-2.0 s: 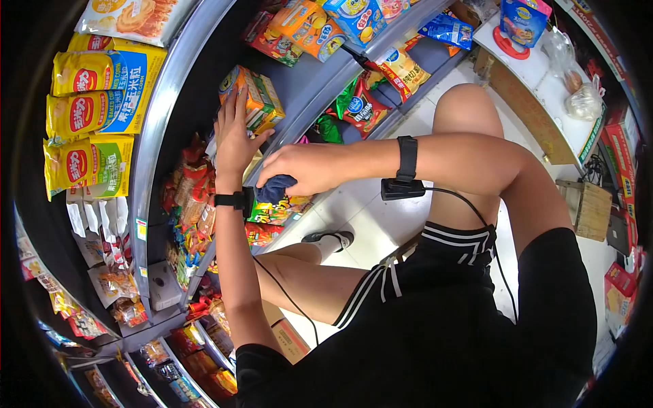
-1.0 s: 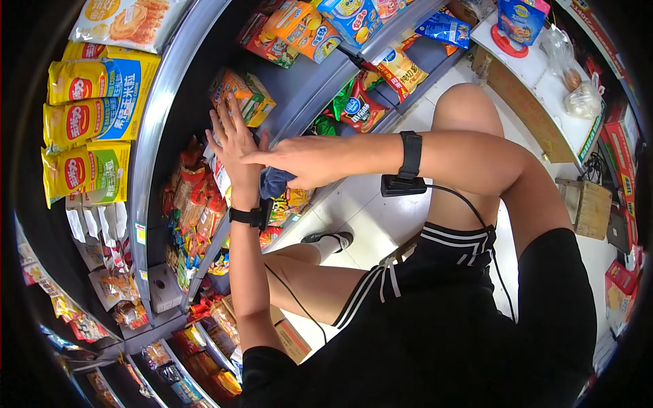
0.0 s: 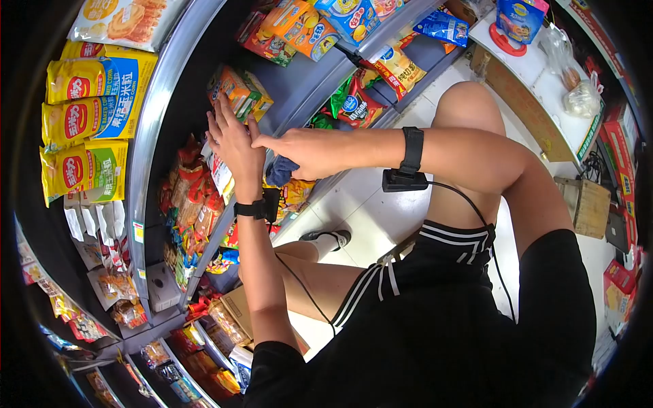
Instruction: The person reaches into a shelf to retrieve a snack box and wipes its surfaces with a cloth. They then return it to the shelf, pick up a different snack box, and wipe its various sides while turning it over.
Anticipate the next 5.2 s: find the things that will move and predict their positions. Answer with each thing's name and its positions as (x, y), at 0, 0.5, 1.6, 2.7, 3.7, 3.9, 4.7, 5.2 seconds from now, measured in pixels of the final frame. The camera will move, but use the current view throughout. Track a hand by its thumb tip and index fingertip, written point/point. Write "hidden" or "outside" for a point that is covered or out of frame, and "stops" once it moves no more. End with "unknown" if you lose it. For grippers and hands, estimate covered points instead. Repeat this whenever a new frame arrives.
dark blue cloth: (281, 170) (289, 181) (308, 193) (315, 207) (284, 145) (260, 111) (268, 177) (284, 218)
red SpongeBob snack box: (255, 32) (255, 32) (257, 28) (241, 128) (223, 158) stops
left hand: (251, 117)/(219, 95) (264, 126)/(264, 114) (267, 43)/(235, 43) (211, 132)/(218, 131) (204, 168)/(219, 151) (202, 169)/(214, 153) (198, 173)/(210, 156) (202, 171)/(216, 152)
right hand: (294, 169)/(264, 148) (305, 180)/(277, 167) (322, 186)/(295, 180) (330, 197)/(311, 197) (296, 146)/(270, 141) (269, 124)/(240, 107) (287, 174)/(245, 172) (306, 205)/(265, 214)

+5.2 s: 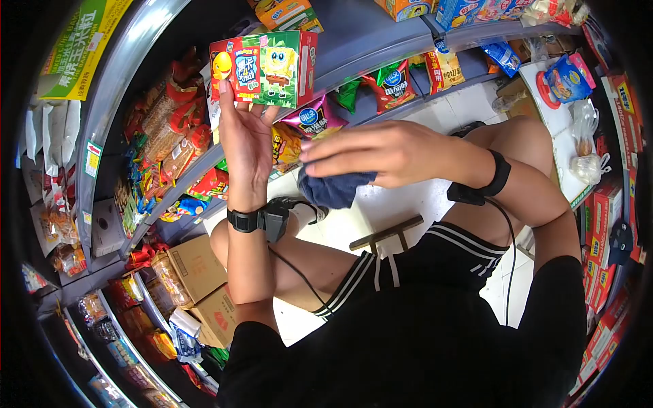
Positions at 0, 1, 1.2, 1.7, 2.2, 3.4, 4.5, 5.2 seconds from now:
dark blue cloth: (333, 186) (317, 106) (311, 153) (324, 117) (324, 182) (310, 133) (300, 167) (309, 183)
red SpongeBob snack box: (262, 69) (329, 126) (307, 97) (315, 110) (287, 98) (307, 109) (295, 98) (286, 103)
left hand: (218, 85)/(244, 68) (258, 100)/(300, 73) (250, 91)/(290, 62) (256, 89)/(293, 57) (224, 96)/(265, 73) (248, 97)/(287, 78) (240, 106)/(283, 85) (232, 104)/(273, 80)
right hand: (359, 176)/(314, 174) (347, 102)/(301, 79) (336, 136)/(295, 130) (360, 111)/(310, 99) (346, 165)/(308, 169) (345, 123)/(293, 117) (319, 154)/(283, 153) (327, 169)/(287, 173)

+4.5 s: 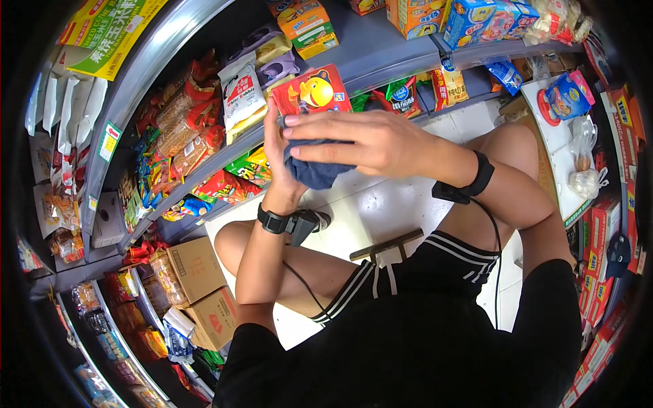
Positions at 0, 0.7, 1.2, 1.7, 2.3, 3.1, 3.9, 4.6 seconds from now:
dark blue cloth: (316, 166) (322, 183) (342, 91) (348, 79) (369, 18) (362, 33) (363, 50) (345, 84)
red SpongeBob snack box: (312, 105) (303, 109) (304, 119) (299, 117) (319, 131) (290, 124) (321, 117) (299, 106)
left hand: (261, 108)/(301, 92) (252, 106)/(292, 86) (248, 104)/(283, 83) (241, 105)/(281, 82) (303, 43)/(299, 19) (247, 76)/(255, 28) (292, 93)/(312, 73) (258, 85)/(294, 73)
right hand: (334, 156)/(302, 151) (339, 171)/(303, 171) (358, 99)/(325, 71) (358, 92)/(332, 58) (371, 42)/(365, 10) (367, 55)/(357, 24) (357, 59)/(349, 26) (339, 101)/(330, 70)

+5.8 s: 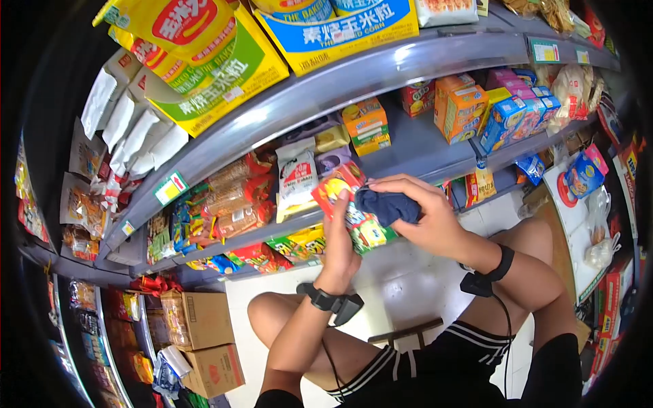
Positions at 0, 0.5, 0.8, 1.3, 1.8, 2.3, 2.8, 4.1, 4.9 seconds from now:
dark blue cloth: (388, 205) (405, 203) (406, 206) (409, 196) (406, 204) (393, 221) (385, 238) (399, 204) (399, 203)
red SpongeBob snack box: (353, 208) (370, 211) (364, 203) (363, 209) (348, 197) (370, 204) (376, 201) (385, 211) (393, 215)
left hand: (342, 191)/(352, 183) (362, 195)/(368, 189) (347, 186)/(359, 178) (356, 188)/(366, 181) (321, 185)/(335, 185) (344, 193)/(367, 178) (348, 195)/(380, 187) (345, 195)/(381, 180) (356, 197)/(387, 185)
right hand: (394, 215)/(376, 186) (411, 216)/(393, 187) (409, 219)/(391, 189) (410, 211)/(394, 179) (398, 214)/(393, 182) (396, 229)/(379, 202) (392, 243)/(370, 224) (412, 214)/(385, 192) (418, 210)/(384, 190)

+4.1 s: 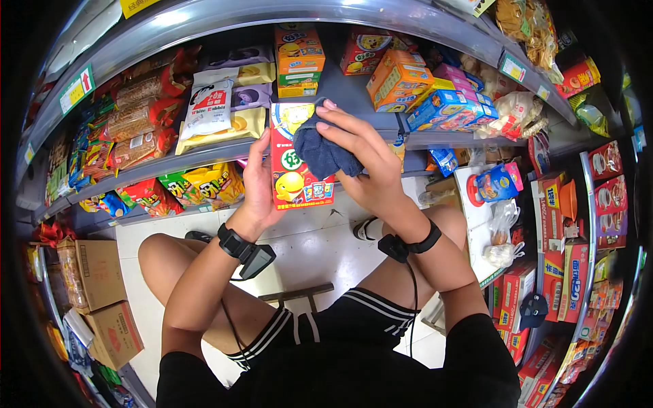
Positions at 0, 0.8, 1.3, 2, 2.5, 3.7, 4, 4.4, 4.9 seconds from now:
dark blue cloth: (324, 148) (324, 147) (311, 154) (314, 154) (306, 163) (317, 166) (316, 199) (339, 160) (387, 120)
red SpongeBob snack box: (301, 156) (309, 163) (305, 161) (273, 145) (263, 141) (289, 155) (275, 145) (302, 168) (281, 153)
left hand: (263, 129)/(304, 123) (273, 133)/(308, 130) (268, 135)/(301, 128) (239, 125)/(281, 116) (233, 123)/(272, 111) (273, 129)/(300, 130) (255, 125)/(291, 128) (286, 139)/(311, 138) (242, 170)/(239, 84)
right hand: (334, 163)/(316, 130) (341, 160)/(315, 128) (330, 169)/(300, 145) (318, 168)/(303, 134) (313, 177)/(297, 144) (323, 174)/(307, 141) (317, 202)/(303, 177) (341, 168)/(333, 133) (364, 130)/(376, 101)

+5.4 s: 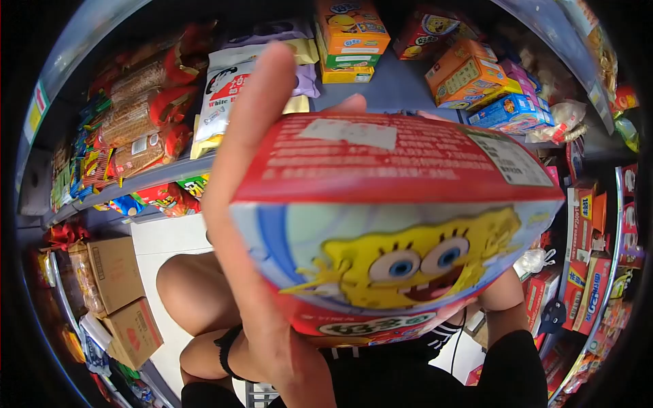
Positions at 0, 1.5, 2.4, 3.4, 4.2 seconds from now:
dark blue cloth: hidden (416, 131) (391, 195) (342, 252) (361, 234)
red SpongeBob snack box: (393, 224) (315, 152) (325, 131) stops
left hand: (333, 209)/(261, 69) (273, 123)/(301, 119) (288, 110)/(331, 106) (287, 113)/(332, 124) (294, 118)/(336, 126)
right hand: (410, 162)/(421, 116) (404, 138)/(416, 93) (391, 199)/(393, 179) (360, 243)/(333, 239) (372, 226)/(352, 220)

